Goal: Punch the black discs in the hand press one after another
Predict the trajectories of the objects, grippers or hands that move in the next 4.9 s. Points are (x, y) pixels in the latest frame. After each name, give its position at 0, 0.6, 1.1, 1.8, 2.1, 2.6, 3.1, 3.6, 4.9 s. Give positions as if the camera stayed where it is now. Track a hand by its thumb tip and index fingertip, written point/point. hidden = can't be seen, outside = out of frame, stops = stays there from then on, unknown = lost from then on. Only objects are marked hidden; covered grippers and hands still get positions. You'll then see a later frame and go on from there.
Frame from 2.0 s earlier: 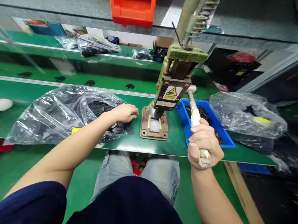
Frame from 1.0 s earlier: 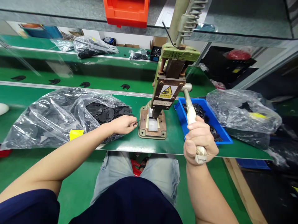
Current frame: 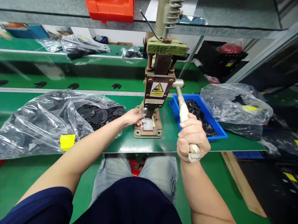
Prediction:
tape-wrapped press lever: (184, 113) (183, 113) (184, 113) (183, 113) (183, 113) (182, 114) (182, 113) (182, 112) (240, 77)
black notched disc: (143, 114) (144, 114) (143, 106) (141, 92) (140, 84) stops
black notched disc: hidden hidden hidden (129, 117) (135, 113) (138, 116) (141, 114) (141, 113) (140, 140)
left hand: (148, 115)/(142, 116) (151, 116)/(147, 114) (130, 105)/(124, 110) (126, 118)/(125, 116) (134, 113)/(132, 114) (138, 117)/(135, 119) (143, 115)/(140, 116) (144, 116)/(139, 118) (145, 141)/(138, 144)
right hand: (179, 137)/(182, 143) (179, 136)/(182, 142) (179, 137)/(182, 142) (179, 137)/(182, 142) (180, 136)/(183, 141) (179, 137)/(182, 142) (180, 137)/(182, 142) (181, 137)/(183, 142) (144, 143)/(144, 141)

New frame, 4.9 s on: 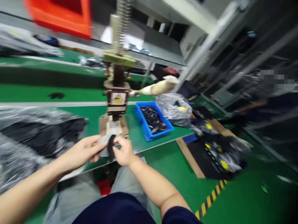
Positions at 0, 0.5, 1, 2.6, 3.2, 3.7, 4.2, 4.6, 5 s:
black notched disc: (107, 144) (109, 144) (111, 147) hidden hidden hidden hidden (145, 94) (145, 94)
small black strip: hidden hidden hidden hidden hidden (157, 120) (118, 144) (117, 148) (117, 149)
right hand: (112, 146)/(111, 145) (113, 151)/(114, 146) (114, 152)/(114, 146) (153, 106)/(155, 103) (149, 127)/(151, 123) (152, 121)/(155, 119) (125, 148)/(121, 143) (122, 151)/(117, 146) (122, 151)/(115, 146)

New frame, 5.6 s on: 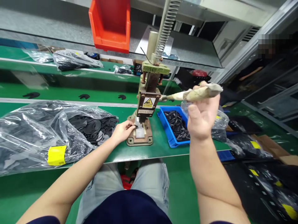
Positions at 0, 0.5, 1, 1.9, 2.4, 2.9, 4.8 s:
tape-wrapped press lever: (191, 95) (175, 116) (173, 116) (170, 122) (171, 123) (172, 123) (168, 126)
black notched disc: hidden hidden hidden (112, 121) (114, 121) (121, 132) hidden
left hand: (135, 127)/(134, 127) (137, 126)/(137, 127) (137, 126)/(137, 127) (109, 124)/(112, 119) (111, 121)/(111, 121) (119, 130)/(120, 128) unknown
right hand: (190, 107)/(201, 87) (174, 129)/(178, 135) (174, 132)/(177, 137) (167, 141)/(169, 146) (166, 144)/(170, 148) (166, 144)/(171, 147) (156, 143)/(160, 147)

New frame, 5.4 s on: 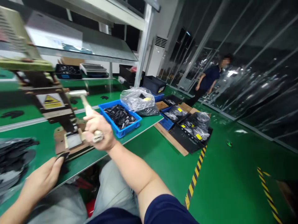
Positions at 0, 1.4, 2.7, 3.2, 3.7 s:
tape-wrapped press lever: (89, 113) (80, 110) stops
black notched disc: (63, 156) (62, 129) hidden hidden hidden
black notched disc: hidden hidden (8, 150) (31, 128) (43, 137)
left hand: (64, 161)/(57, 172) (70, 128)/(65, 133) (5, 159)/(14, 150) (27, 132)/(35, 131) (41, 133)/(52, 134)
right hand: (80, 133)/(90, 136) (81, 127)/(90, 130) (80, 128)/(94, 130) unknown

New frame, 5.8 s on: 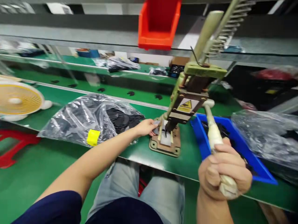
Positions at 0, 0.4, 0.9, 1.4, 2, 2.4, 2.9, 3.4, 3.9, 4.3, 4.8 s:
tape-wrapped press lever: (215, 137) (213, 136) (212, 134) (260, 113) (277, 105) stops
black notched disc: (156, 126) (161, 127) (162, 127) (160, 130) (158, 156) (162, 155) (164, 155) (167, 163) (170, 162) (171, 169) (217, 124)
left hand: (161, 124)/(156, 126) (164, 129)/(160, 129) (165, 130)/(161, 130) (164, 129)/(158, 130) (164, 155)/(155, 154) (162, 149)/(155, 148) (166, 155)/(154, 158) (169, 159)/(157, 161) (174, 160)/(161, 162) (176, 168)/(173, 168) (159, 167)/(153, 169)
right hand: (213, 163)/(214, 166) (211, 167)/(214, 172) (214, 166)/(214, 169) (215, 138)/(224, 129) (160, 157)/(160, 157) (164, 159)/(163, 156) (166, 163)/(164, 160) (170, 167)/(169, 164) (173, 170)/(169, 166) (179, 176)/(177, 173) (220, 120)/(219, 121)

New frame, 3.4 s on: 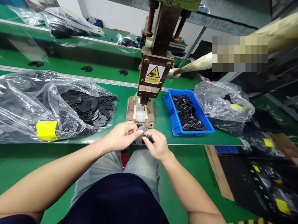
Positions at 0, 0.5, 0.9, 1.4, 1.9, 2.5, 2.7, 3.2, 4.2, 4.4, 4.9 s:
black notched disc: (142, 135) (144, 134) (144, 140) (183, 93) hidden hidden hidden hidden hidden hidden hidden
small black strip: hidden hidden hidden hidden hidden hidden hidden hidden (174, 122) (147, 135) (140, 135)
left hand: (143, 132)/(132, 136) (147, 131)/(136, 136) (148, 138)/(147, 139) (136, 141)/(131, 144) (135, 141)/(131, 144) (135, 142)/(130, 145) (136, 142)/(131, 145) (135, 143)/(131, 145) (138, 133)/(138, 131) (143, 137)/(147, 129) (137, 139)/(140, 133)
right hand: (144, 138)/(143, 136) (147, 140)/(144, 137) (151, 143)/(149, 141) (185, 88)/(185, 90) (209, 88)/(215, 84) unknown

